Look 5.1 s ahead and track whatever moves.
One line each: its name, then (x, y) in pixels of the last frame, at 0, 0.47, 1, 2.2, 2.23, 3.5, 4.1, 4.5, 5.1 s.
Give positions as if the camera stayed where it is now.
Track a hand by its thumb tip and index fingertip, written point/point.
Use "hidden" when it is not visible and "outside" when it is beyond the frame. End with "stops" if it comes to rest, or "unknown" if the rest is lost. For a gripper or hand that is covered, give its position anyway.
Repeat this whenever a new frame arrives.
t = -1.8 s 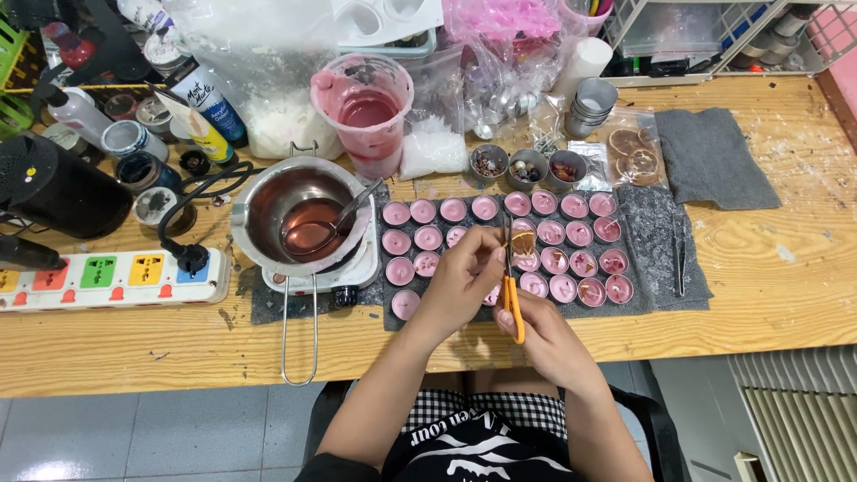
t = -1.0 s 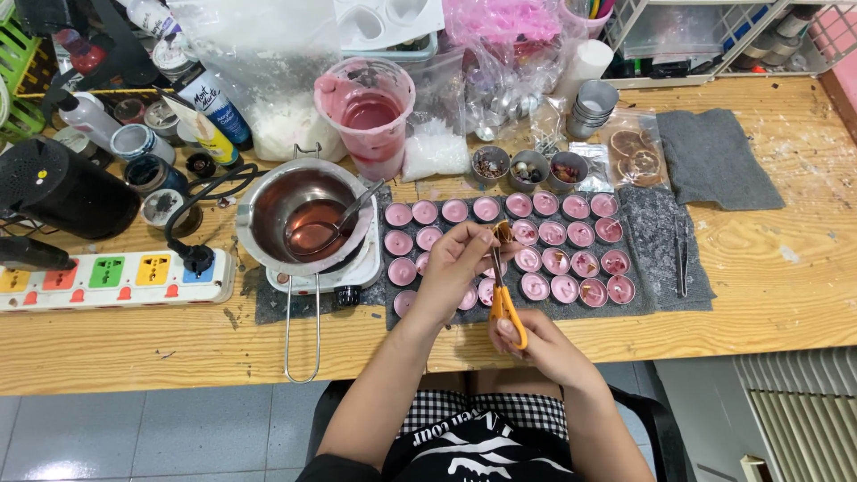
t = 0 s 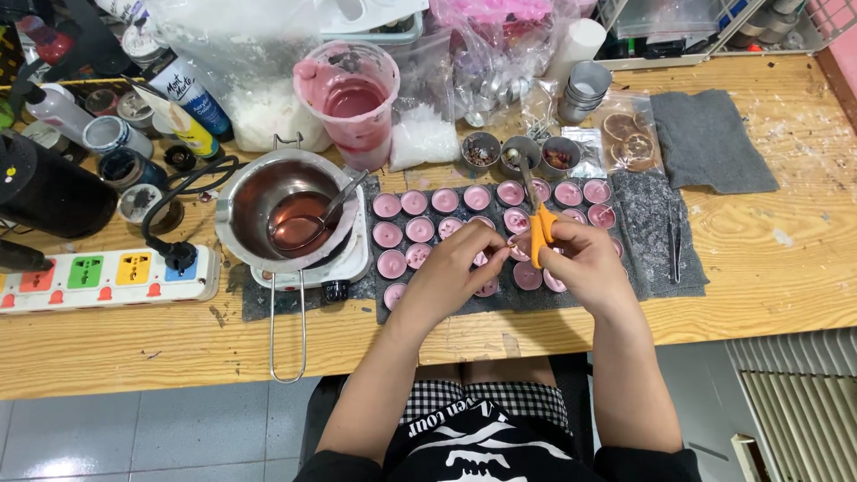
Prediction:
orange-handled scissors: (538, 214) (552, 210) (521, 232) (561, 226) (561, 226) (539, 255) (507, 274) (508, 274) (503, 280)
dried orange slice piece: (513, 245) (491, 232) (481, 226) (478, 221) (478, 221) (475, 216) (490, 232) stops
left hand: (508, 257)/(500, 250) (493, 242)/(488, 233) (483, 235)/(479, 228) (482, 232)/(475, 227) (482, 233)/(475, 227) (464, 225)/(462, 212) (477, 236)/(481, 220) stops
right hand: (537, 249)/(526, 238) (561, 239)/(558, 230) (543, 245)/(544, 231) (545, 245)/(526, 243) (545, 245)/(525, 243) (527, 285)/(523, 294) (496, 315)/(501, 311) (500, 311)/(504, 307) (496, 319)/(503, 315)

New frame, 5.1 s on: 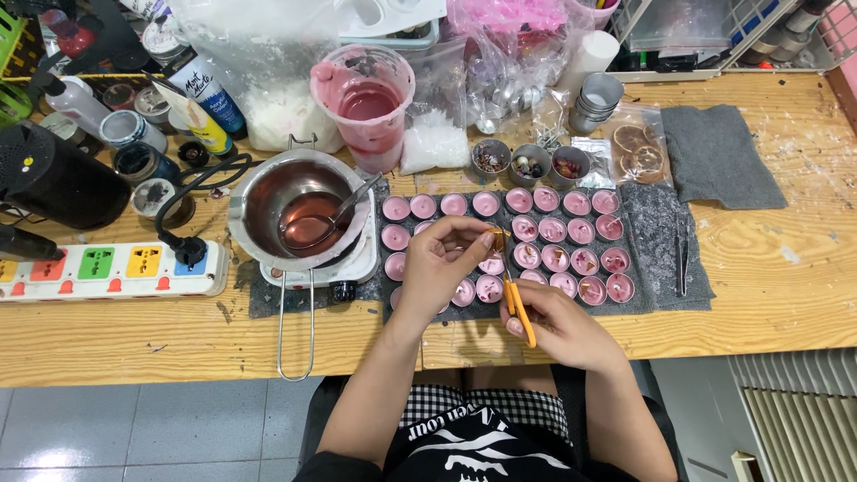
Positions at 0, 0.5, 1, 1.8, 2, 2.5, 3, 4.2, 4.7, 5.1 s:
orange-handled scissors: (512, 287) (507, 283) (504, 282) (502, 280) (503, 275) (505, 272) (501, 269) (562, 239) (547, 228) (549, 238)
right hand: (504, 325)/(511, 321) (498, 323)/(507, 317) (495, 317)/(503, 314) (495, 316)/(502, 313) (496, 311)/(508, 312) (497, 310)/(504, 305) (495, 304)/(503, 309) (520, 248)/(552, 231) (513, 244)/(541, 227) (544, 253)/(556, 224)

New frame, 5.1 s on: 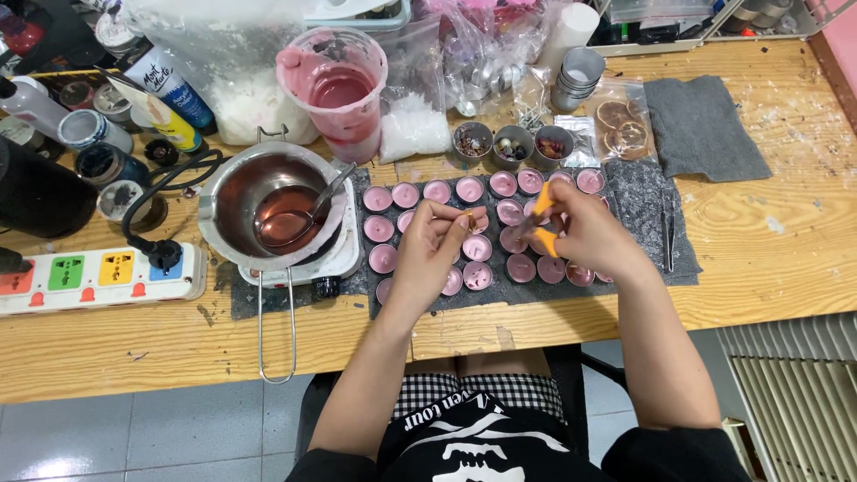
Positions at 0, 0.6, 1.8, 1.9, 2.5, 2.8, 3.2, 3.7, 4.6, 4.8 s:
orange-handled scissors: (534, 222) (529, 209) (470, 221) (471, 213) (647, 205) (633, 210) stops
metal tweezers: (668, 233) (668, 233) (668, 233) (668, 233) (668, 233) (668, 233) (668, 233) (670, 226) (672, 215) (714, 198)
dried orange slice piece: (470, 221) (465, 217) (489, 266) (489, 253) (483, 213) (486, 215) (515, 240) hidden hidden hidden
left hand: (464, 218)/(461, 218) (458, 217)/(457, 214) (487, 264)/(489, 259) (490, 254)/(492, 249) (479, 213)/(479, 204) (480, 215)/(482, 202) (507, 243)/(508, 229) (491, 216)/(488, 203) (497, 256)/(500, 240) (496, 254)/(499, 238)
right hand: (531, 237)/(543, 207) (522, 227)/(533, 205) (466, 284)/(465, 283) (472, 277)/(468, 278) (646, 232)/(661, 232) (631, 240)/(651, 237) (522, 249)/(517, 228) (576, 130)/(581, 121) (656, 227)/(673, 230) (691, 217)/(697, 216)

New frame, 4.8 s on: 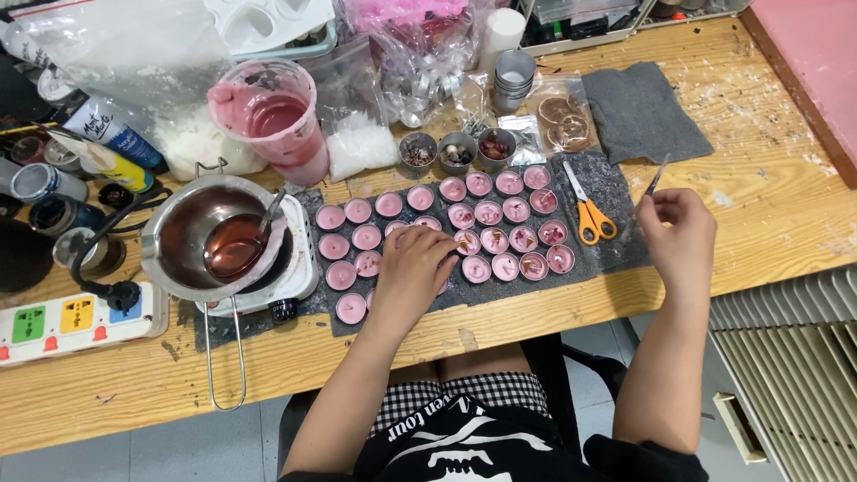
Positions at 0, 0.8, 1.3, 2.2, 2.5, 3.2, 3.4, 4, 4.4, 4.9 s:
metal tweezers: (656, 181) (502, 235) (485, 232) (488, 240) (490, 237) (493, 240) (493, 242) (494, 235) (502, 232) (557, 219)
left hand: (454, 260)/(455, 244) (454, 259)/(454, 246) (453, 260)/(453, 246) (454, 260)/(454, 242) (455, 260)/(457, 241) (457, 265)/(459, 240) (457, 265)/(459, 240) (471, 262)/(463, 236) stops
right hand: (641, 201)/(648, 200) (494, 240)/(499, 233) (480, 242)/(485, 232) (476, 248)/(482, 236) (480, 245)/(486, 232) (484, 249)/(490, 235) (482, 251)/(488, 238) (484, 244)/(492, 231) (492, 238)/(496, 229) (546, 218)/(554, 215)

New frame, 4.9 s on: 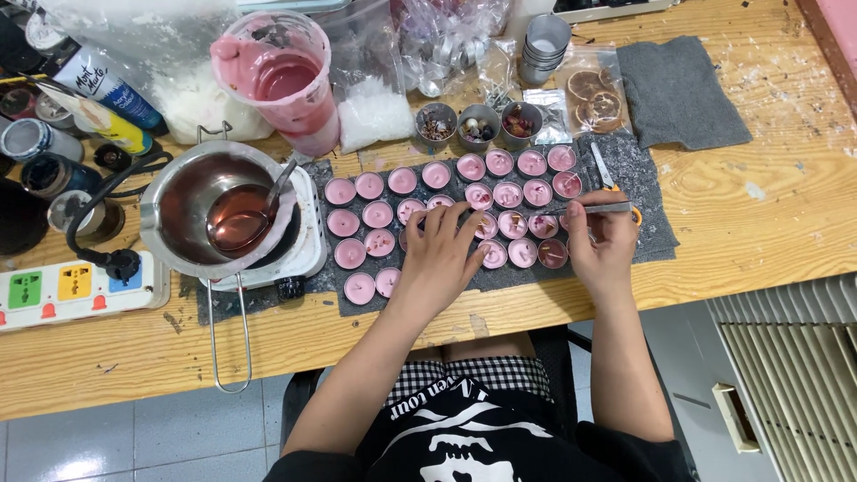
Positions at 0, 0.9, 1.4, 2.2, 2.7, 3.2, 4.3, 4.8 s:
metal tweezers: (587, 209) (569, 210) (602, 211) (581, 206) (577, 210) (567, 213) (601, 211) (614, 225)
left hand: (485, 253)/(477, 214) (485, 253)/(478, 216) (489, 253)/(487, 220) (500, 231)/(507, 210) (499, 233)/(511, 216) (499, 237)/(511, 219) (497, 233)/(511, 212) (509, 235)/(525, 201)
right hand: (572, 206)/(581, 203) (553, 209)/(562, 204) (589, 209)/(597, 205) (563, 208)/(570, 202) (561, 211)/(569, 206) (553, 217)/(556, 212) (581, 212)/(591, 206) (596, 223)/(607, 216)

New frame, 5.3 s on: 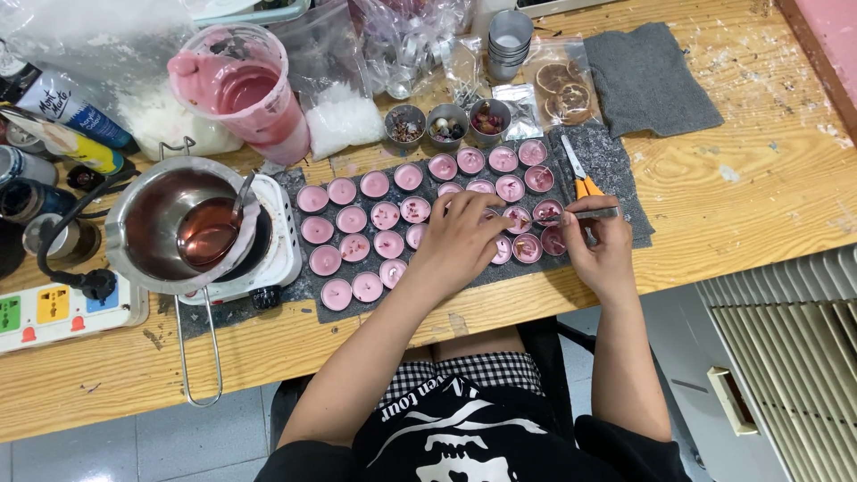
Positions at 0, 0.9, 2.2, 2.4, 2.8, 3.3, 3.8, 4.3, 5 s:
metal tweezers: (581, 216) (580, 233) (649, 219) (642, 205) (609, 181) (609, 181) hidden hidden hidden
left hand: (494, 244)/(510, 221) (503, 264)/(515, 250) (485, 243)/(494, 214) (476, 258)/(482, 234) (480, 262)/(481, 242) (515, 255)/(512, 244) (502, 247)/(499, 242) (510, 221)/(507, 206) (518, 189)/(511, 181)
right hand: (566, 214)/(576, 208) (564, 236)/(569, 230) (640, 217)/(656, 216) (630, 201)/(642, 202) (578, 241)/(587, 217) (562, 236)/(561, 225) (557, 216)/(557, 198) (559, 175)/(561, 160) (547, 181)/(550, 171)

